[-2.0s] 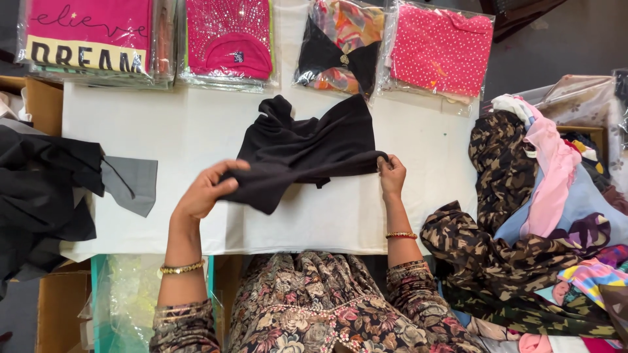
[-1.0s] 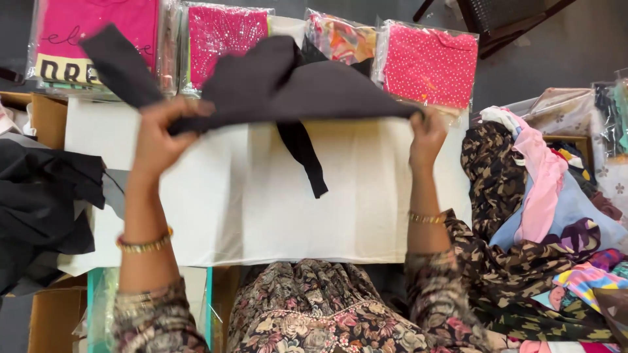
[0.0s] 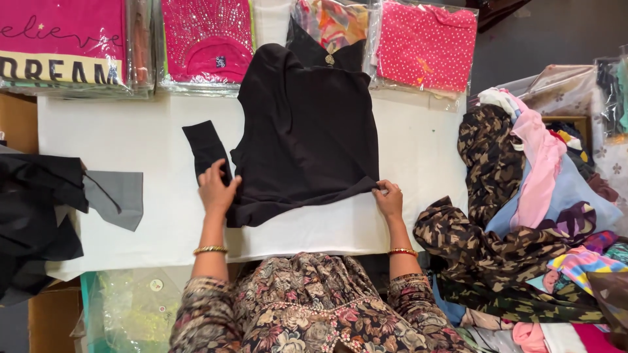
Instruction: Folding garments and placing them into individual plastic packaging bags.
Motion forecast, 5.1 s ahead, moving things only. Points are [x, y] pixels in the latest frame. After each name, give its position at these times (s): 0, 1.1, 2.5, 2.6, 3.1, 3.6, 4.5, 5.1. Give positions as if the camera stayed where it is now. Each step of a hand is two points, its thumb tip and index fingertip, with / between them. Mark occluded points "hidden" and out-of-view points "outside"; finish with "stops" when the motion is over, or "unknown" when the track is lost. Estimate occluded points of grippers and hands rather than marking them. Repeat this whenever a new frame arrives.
black long-sleeved top: [307, 137] [314, 131] [308, 131] [307, 138] [304, 146] [302, 149] [304, 147] [311, 150]
left hand: [231, 178]/[225, 166] [258, 176]/[273, 156] [240, 167]/[236, 168] [243, 172]/[237, 171] [240, 187]/[231, 183] [264, 186]/[256, 169] [285, 205]/[274, 182] [254, 199]/[233, 188]
right hand: [374, 189]/[377, 182] [364, 186]/[356, 166] [378, 175]/[384, 161] [377, 178]/[381, 164] [366, 184]/[372, 172] [345, 172]/[349, 160] [369, 171]/[373, 161] [371, 194]/[383, 177]

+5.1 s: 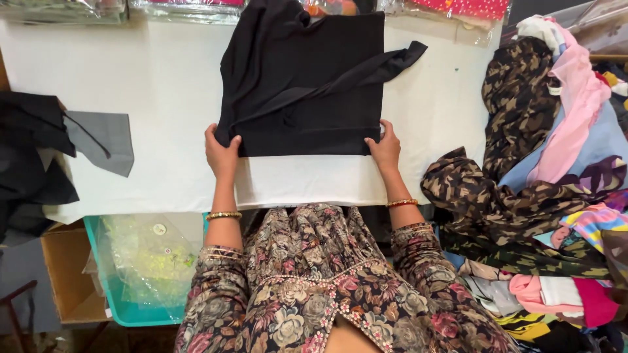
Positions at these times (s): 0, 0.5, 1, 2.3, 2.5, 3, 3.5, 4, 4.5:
black long-sleeved top: [302, 83] [302, 85] [304, 88] [293, 85] [284, 69] [294, 50] [297, 69] [292, 62] [291, 81]
left hand: [238, 138]/[214, 124] [250, 139]/[242, 124] [230, 142]/[215, 129] [238, 72]/[253, 57] [225, 42]/[235, 22] [215, 2]/outside [230, 47]/[217, 31] [223, 37]/[213, 15] [236, 105]/[237, 102]
right hand: [367, 137]/[383, 118] [353, 139]/[362, 118] [369, 132]/[378, 115] outside outside outside [361, 24]/outside [361, 20]/outside [377, 80]/[371, 71]

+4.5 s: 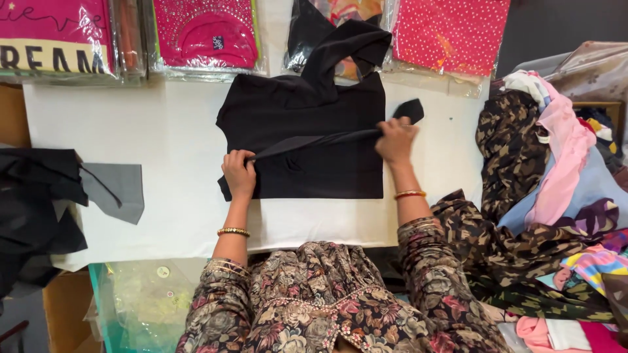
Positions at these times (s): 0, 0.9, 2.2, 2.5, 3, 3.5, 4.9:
black long-sleeved top: [304, 137] [307, 150] [308, 148] [308, 149] [307, 145] [311, 141] [309, 148]
left hand: [251, 159]/[253, 157] [258, 182]/[244, 164] [242, 188]/[248, 183] [249, 192]/[250, 187] [247, 195]/[245, 185] [274, 196]/[277, 187] [350, 205]/[350, 198]
right hand: [385, 136]/[379, 128] [430, 153]/[427, 149] [432, 189]/[429, 182] [436, 188]/[437, 186] [438, 195]/[436, 189] [439, 186]/[466, 184] [417, 188]/[426, 180]

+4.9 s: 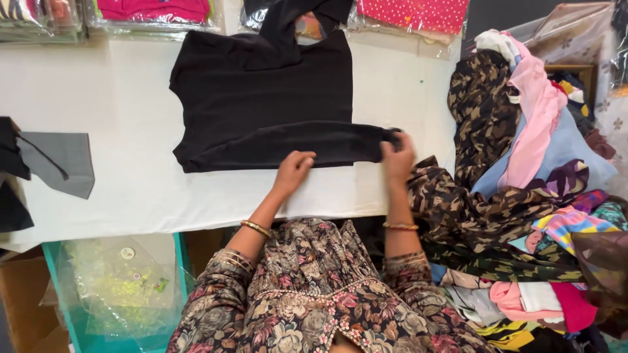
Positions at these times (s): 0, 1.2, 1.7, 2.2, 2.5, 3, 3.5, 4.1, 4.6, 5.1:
black long-sleeved top: [267, 106] [274, 106] [279, 112] [273, 100] [270, 97] [268, 95] [269, 117] [265, 120] stops
left hand: [312, 165]/[313, 158] [209, 162]/[171, 143] [291, 159]/[292, 137] [230, 95]/[224, 83] [246, 44]/[244, 37] [249, 48]/[245, 39] [241, 125]/[234, 117] [233, 107]/[211, 86] [221, 131]/[218, 118] [189, 83]/[174, 74]
right hand: [382, 145]/[391, 136] [347, 154]/[353, 154] [303, 162]/[306, 138] [339, 94]/[338, 83] [332, 33]/[327, 15] [339, 45]/[338, 40] [350, 100]/[345, 97] [338, 90]/[352, 78] [344, 97]/[354, 86] [331, 78]/[334, 65]

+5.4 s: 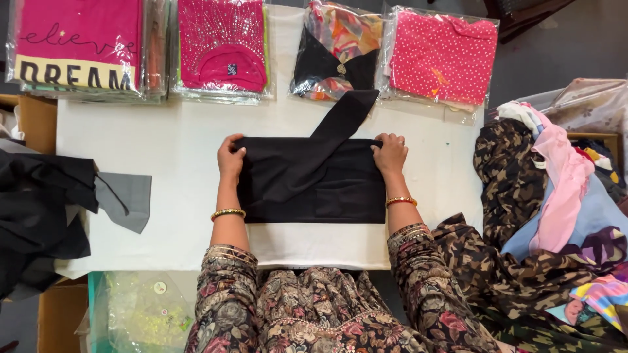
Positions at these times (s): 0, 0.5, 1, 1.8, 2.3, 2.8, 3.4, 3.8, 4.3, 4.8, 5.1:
left hand: [243, 148]/[238, 135] [264, 159]/[265, 146] [265, 163]/[265, 152] [273, 167]/[267, 163] [271, 165]/[266, 161] [268, 154]/[264, 154] [298, 155]/[297, 147] [329, 152]/[341, 149] [324, 167]/[322, 144] [361, 203]/[365, 178] [358, 201]/[363, 177]
right hand: [373, 145]/[378, 141] [361, 118]/[367, 108] [441, 138]/[436, 126] [455, 169]/[456, 171] [431, 164]/[436, 163] [449, 163]/[463, 158] [443, 168]/[453, 162] [373, 175]/[379, 162] [376, 171]/[382, 159] [380, 156]/[386, 151] [372, 158]/[381, 147]

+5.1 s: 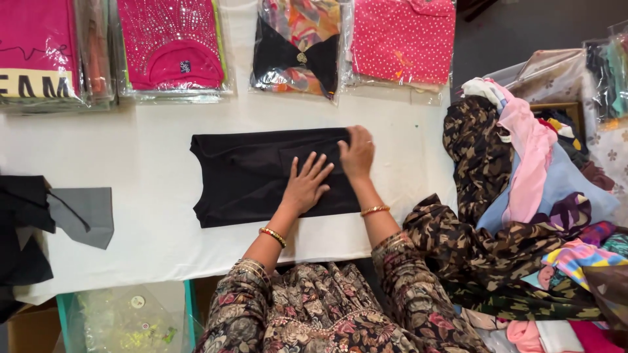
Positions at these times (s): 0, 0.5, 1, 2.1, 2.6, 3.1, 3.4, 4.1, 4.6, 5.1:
black long-sleeved top: [279, 176] [279, 171] [277, 174] [242, 186] [230, 187] [232, 184] [228, 181] [249, 163] [279, 167] [284, 169]
left hand: [327, 186]/[329, 162] [303, 180]/[299, 159] [361, 218]/[363, 201] [241, 215]/[235, 204] [249, 220]/[251, 207] [230, 215]/[220, 204] [206, 213]/[191, 205] [217, 190]/[208, 179] [248, 207]/[256, 198] [268, 164]/[270, 158]
right hand: [338, 143]/[345, 131] [352, 145]/[363, 129] [346, 137]/[354, 128] [249, 143]/[235, 143] [266, 151]/[257, 152] [238, 145]/[230, 139] [208, 141]/[201, 133] [297, 125]/[292, 118] [340, 191]/[331, 187] [305, 165]/[304, 152]

